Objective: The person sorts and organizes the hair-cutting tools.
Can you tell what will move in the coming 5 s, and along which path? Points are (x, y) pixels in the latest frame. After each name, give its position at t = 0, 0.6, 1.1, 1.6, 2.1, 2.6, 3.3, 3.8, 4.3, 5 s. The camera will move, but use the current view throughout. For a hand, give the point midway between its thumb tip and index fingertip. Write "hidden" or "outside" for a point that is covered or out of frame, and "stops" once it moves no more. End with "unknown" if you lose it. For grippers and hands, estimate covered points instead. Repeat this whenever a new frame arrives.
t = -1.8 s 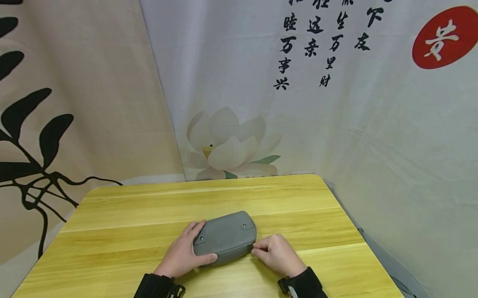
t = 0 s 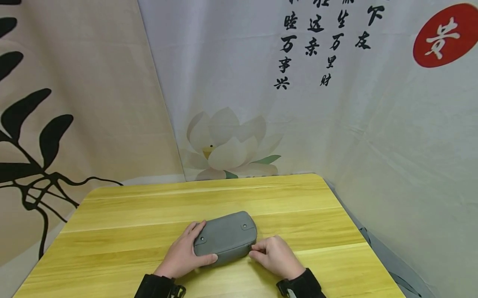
gray zippered pouch: (226, 238) (225, 237) (225, 238) (225, 237) (225, 238) (225, 238) (226, 241) (228, 244) stops
left hand: (209, 237) (209, 237) (209, 237) (205, 237) (197, 234) (195, 233) (198, 234) (199, 235) stops
right hand: (246, 255) (248, 249) (248, 235) (248, 236) (249, 236) (251, 237) (253, 242) (255, 245) stops

